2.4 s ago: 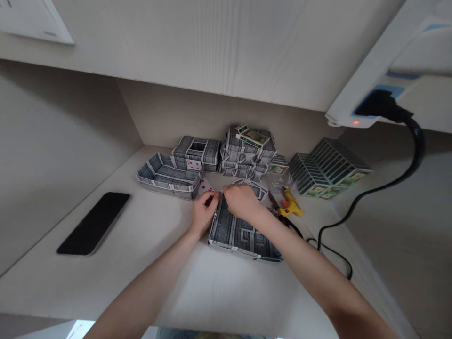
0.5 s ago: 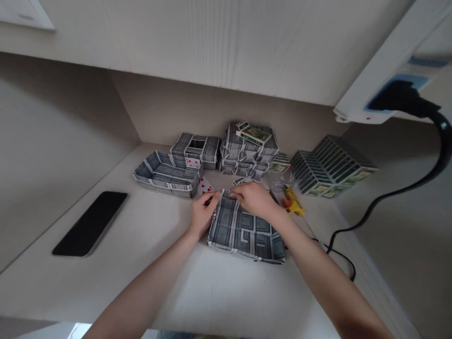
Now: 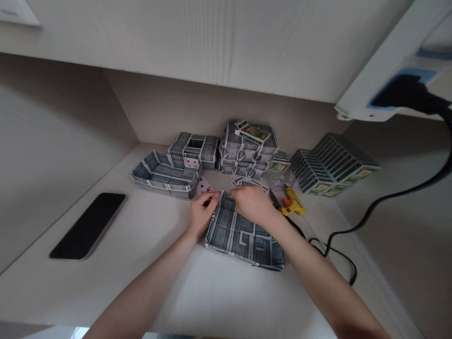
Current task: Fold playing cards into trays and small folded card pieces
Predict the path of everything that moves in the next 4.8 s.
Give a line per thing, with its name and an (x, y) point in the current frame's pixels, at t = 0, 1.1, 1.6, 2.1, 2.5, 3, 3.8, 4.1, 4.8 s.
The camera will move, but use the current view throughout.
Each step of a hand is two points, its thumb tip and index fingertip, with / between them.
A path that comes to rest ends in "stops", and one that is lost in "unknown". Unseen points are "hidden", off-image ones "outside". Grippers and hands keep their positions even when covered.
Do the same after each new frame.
left hand: (218, 197)/(221, 196) (221, 199)/(225, 199) (222, 200)/(227, 202) (222, 200)/(225, 207) (222, 200)/(225, 208) (222, 201)/(222, 214) (222, 204)/(229, 199) stops
right hand: (236, 200)/(233, 201) (233, 199)/(225, 200) (229, 196)/(223, 201) (242, 201)/(238, 201) (238, 202)/(234, 201) (233, 199)/(232, 204) (234, 200)/(231, 202) (235, 199)/(231, 202) (233, 201)/(227, 202)

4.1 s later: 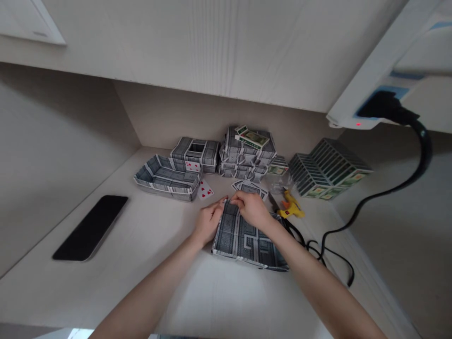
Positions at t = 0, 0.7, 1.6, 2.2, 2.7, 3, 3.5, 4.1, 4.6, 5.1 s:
grey patterned playing-card tray: (248, 239) (249, 238) (238, 206) (234, 201) (234, 197) (236, 199) stops
left hand: (224, 205)/(229, 201) (221, 201)/(229, 201) (210, 192)/(228, 197) (210, 198)/(223, 192) (222, 211)/(222, 187) (228, 211)/(223, 188) (229, 213)/(224, 191) (230, 217)/(225, 193) (226, 215)/(220, 194) (227, 216)/(219, 195)
right hand: (235, 201)/(232, 204) (234, 203)/(228, 204) (238, 201)/(226, 204) (255, 193)/(253, 181) (241, 211)/(234, 199) (238, 212)/(233, 199) (245, 216)/(239, 199) (247, 212)/(243, 202) (247, 216)/(233, 213) (243, 220)/(233, 213)

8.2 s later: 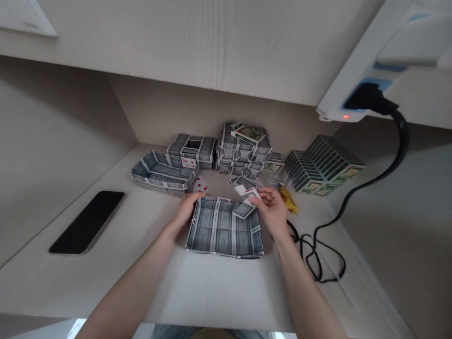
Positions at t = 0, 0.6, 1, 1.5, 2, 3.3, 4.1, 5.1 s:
small folded grey card piece: (252, 196) (256, 192) (245, 201) (255, 194) (255, 186) (226, 203) (228, 205) hidden
folded card piece with red pip: (244, 209) (232, 231) stops
right hand: (253, 199)/(259, 191) (265, 194)/(259, 195) (248, 202)/(254, 197) (259, 197)/(259, 189) (252, 190)/(250, 191) (227, 204)/(224, 206) (232, 204)/(227, 205) (245, 206)/(240, 195)

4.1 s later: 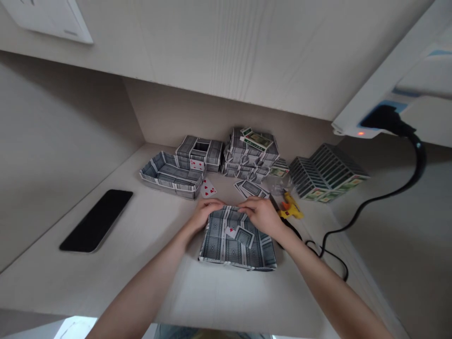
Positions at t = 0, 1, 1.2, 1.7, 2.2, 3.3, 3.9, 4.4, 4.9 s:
folded card piece with red pip: (241, 234) (241, 234) (241, 234) (240, 244) (258, 213) (267, 210) (257, 209) stops
right hand: (241, 208)/(236, 209) (255, 211)/(250, 200) (242, 240)/(233, 229) (240, 247)/(241, 242) (263, 216)/(259, 195) (268, 212)/(269, 207) (261, 210)/(257, 210) (258, 210)/(255, 210) (254, 208)/(251, 210)

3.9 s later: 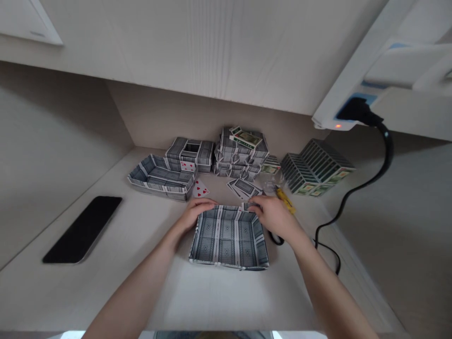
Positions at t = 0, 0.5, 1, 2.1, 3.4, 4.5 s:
grey patterned playing-card tray: (229, 238) (228, 237) (228, 237) (228, 241) (216, 243) (217, 246)
left hand: (214, 206)/(219, 207) (214, 206)/(219, 207) (213, 206)/(219, 208) (214, 207)/(220, 208) (225, 216)/(221, 212) (227, 215)/(221, 219)
right hand: (252, 208)/(248, 207) (250, 208)/(247, 208) (246, 207)/(243, 208) (250, 209)/(245, 208) (240, 209)/(232, 206) (241, 209)/(232, 212)

